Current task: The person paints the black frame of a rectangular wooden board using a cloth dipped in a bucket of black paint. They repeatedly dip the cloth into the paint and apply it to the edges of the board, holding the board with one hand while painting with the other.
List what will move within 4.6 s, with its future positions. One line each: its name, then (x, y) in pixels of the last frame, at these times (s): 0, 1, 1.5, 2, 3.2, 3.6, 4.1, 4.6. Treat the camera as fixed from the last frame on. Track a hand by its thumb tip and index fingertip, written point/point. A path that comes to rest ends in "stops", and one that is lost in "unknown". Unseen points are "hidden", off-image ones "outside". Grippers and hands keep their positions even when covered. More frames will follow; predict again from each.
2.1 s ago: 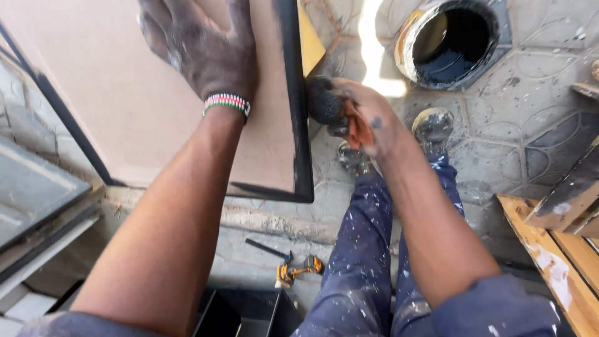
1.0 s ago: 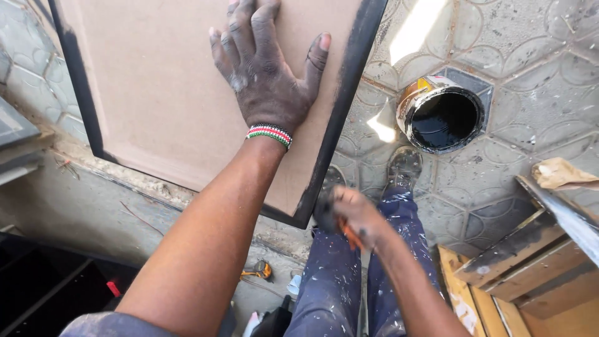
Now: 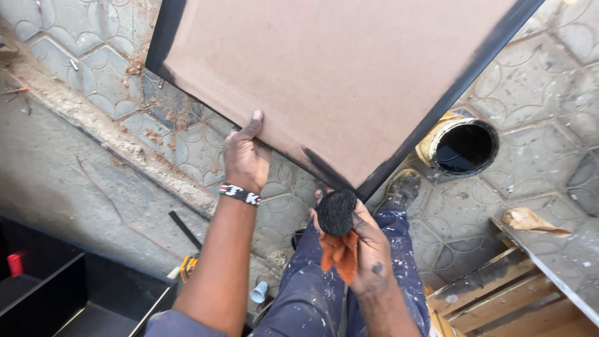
wooden board with black frame: (346, 42) (349, 82) (349, 82) (349, 82) (349, 82) (349, 82) outside outside
orange cloth with black paint pad: (337, 227) (462, 181) (452, 143) (451, 152) (455, 161) (451, 150) (568, 11) outside
left hand: (260, 114)/(254, 119) (421, 185)/(422, 176) (439, 172)/(431, 171) (434, 171)/(428, 171) (436, 178)/(435, 177) (478, 65)/(467, 46) (442, 33)/outside (443, 31)/outside
right hand: (347, 215)/(334, 194) (472, 170)/(467, 175) (451, 142)/(447, 146) (454, 152)/(455, 151) (456, 169)/(454, 171) (465, 147)/(455, 140) (577, 7)/(568, 17) outside

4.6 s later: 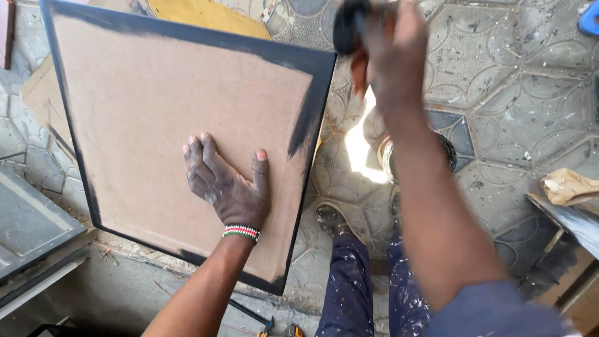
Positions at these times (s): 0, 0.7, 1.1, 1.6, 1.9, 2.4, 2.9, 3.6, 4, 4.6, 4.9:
wooden board with black frame: (183, 136) (191, 139) (189, 136) (185, 136) (183, 138) (186, 136) (183, 144) (185, 152) (186, 146) (186, 146) (193, 150)
orange cloth with black paint pad: (354, 39) (307, 135) (289, 227) (324, 178) (310, 179) (335, 134) (305, 244) (301, 285) (290, 303) (293, 304) (323, 213)
left hand: (261, 156)/(204, 139) (255, 152)/(205, 135) (252, 150)/(202, 136) (248, 152)/(199, 137) (247, 154)/(198, 138) (246, 153)/(198, 137) (243, 150)/(197, 136) (241, 147)/(196, 136) (256, 148)/(203, 134) stops
right hand: (359, 23)/(370, 42) (312, 131)/(319, 142) (298, 220)/(307, 225) (323, 171)/(329, 161) (322, 163)/(329, 177) (330, 119)/(321, 125) (299, 234)/(302, 230) (301, 279)/(306, 281) (299, 302)/(301, 300) (290, 293)/(287, 295) (323, 194)/(312, 195)

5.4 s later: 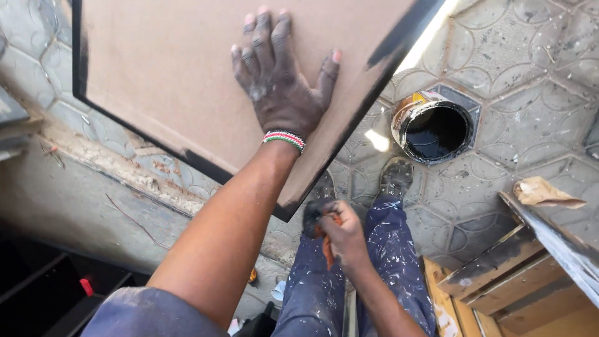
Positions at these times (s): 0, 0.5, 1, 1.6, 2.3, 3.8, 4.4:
wooden board with black frame: (243, 56) (298, 33) (322, 37) (314, 48) (316, 45) (252, 114) (252, 114)
orange cloth with black paint pad: (320, 223) (364, 226) (329, 225) (324, 241) (337, 249) (439, 177) (433, 131)
left hand: (336, 56)/(284, 17) (312, 137)/(297, 111) (245, 200)/(265, 188) (198, 182)/(216, 170) (220, 150)/(224, 149) (329, 168)/(338, 159) (411, 170)/(403, 161)
right hand: (321, 218)/(323, 213) (367, 219)/(371, 216) (331, 217)/(340, 214) (325, 229)/(333, 221) (338, 239)/(344, 230) (443, 167)/(447, 162) (431, 119)/(434, 127)

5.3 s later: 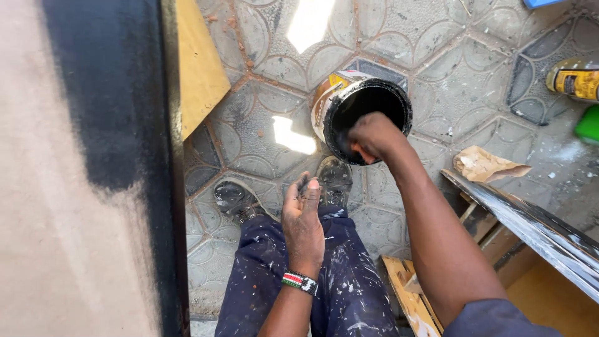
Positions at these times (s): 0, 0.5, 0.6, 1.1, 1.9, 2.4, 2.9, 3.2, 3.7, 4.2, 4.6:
wooden board with black frame: (75, 168) (75, 168) outside outside outside outside outside outside outside (11, 93) (40, 111)
orange cloth with black paint pad: (354, 146) (280, 185) (227, 189) (219, 297) (213, 330) outside (155, 305) outside (230, 197) hidden (305, 283)
right hand: (351, 135)/(353, 141) (287, 183)/(292, 157) (239, 171)/(249, 153) (210, 234)/(220, 235) (206, 326)/(205, 289) outside (165, 306)/outside (235, 335)/(232, 314) (205, 163)/(182, 173) unknown

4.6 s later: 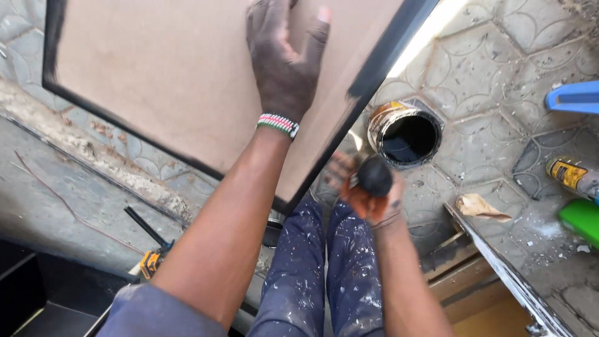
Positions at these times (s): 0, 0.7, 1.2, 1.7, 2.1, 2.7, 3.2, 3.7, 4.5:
wooden board with black frame: (229, 56) (254, 63) (286, 60) (296, 37) (297, 38) (319, 43) (285, 49) (310, 34) (308, 37)
orange cloth with black paint pad: (371, 185) (355, 211) (355, 211) (350, 213) (302, 260) (368, 264) (370, 209) (330, 209) (357, 192)
left hand: (321, 22)/(302, 3) (225, 199)/(265, 175) (208, 188)/(249, 165) (180, 181)/(215, 156) (169, 156)/(179, 141) (198, 163)/(195, 163) (167, 211)/(188, 178) (127, 169)/(156, 160) (217, 189)/(243, 185)
right hand: (380, 166)/(357, 161) (365, 189)/(343, 189) (364, 198)/(346, 192) (361, 198)/(348, 200) (318, 252)/(293, 226) (387, 264)/(371, 232) (391, 196)/(379, 173) (356, 188)/(343, 159) (375, 184)/(347, 151)

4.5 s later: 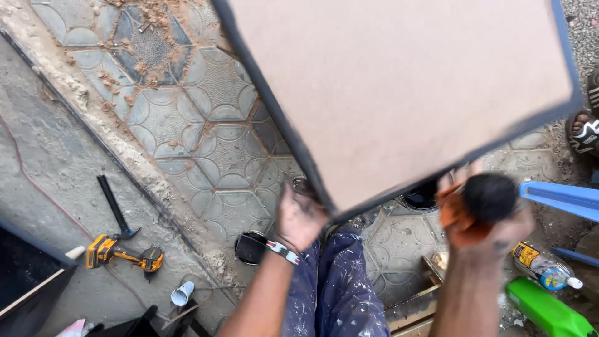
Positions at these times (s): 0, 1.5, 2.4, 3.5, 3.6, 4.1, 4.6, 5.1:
wooden board with black frame: (393, 70) (301, 42) (281, 128) hidden hidden hidden hidden hidden
orange cloth with black paint pad: (480, 202) (341, 198) (460, 188) (485, 179) (482, 171) (486, 188) (475, 191) (444, 180)
bucket of black paint: (419, 197) (419, 197) (423, 180) (452, 159) (443, 161) (447, 174) (439, 176) (438, 174)
left hand: (284, 174)/(313, 178) (214, 116)/(255, 113) (413, 198)/(390, 195) (445, 169)/(417, 162) (445, 166)/(417, 161) (439, 178)/(427, 173) (434, 177)/(416, 170) (435, 218)/(429, 223)
right hand: (511, 197)/(478, 165) (362, 179)/(339, 168) (465, 185)/(466, 187) (480, 178)/(486, 180) (479, 171)/(479, 174) (488, 187)/(482, 192) (472, 191)/(471, 189) (446, 180)/(446, 178)

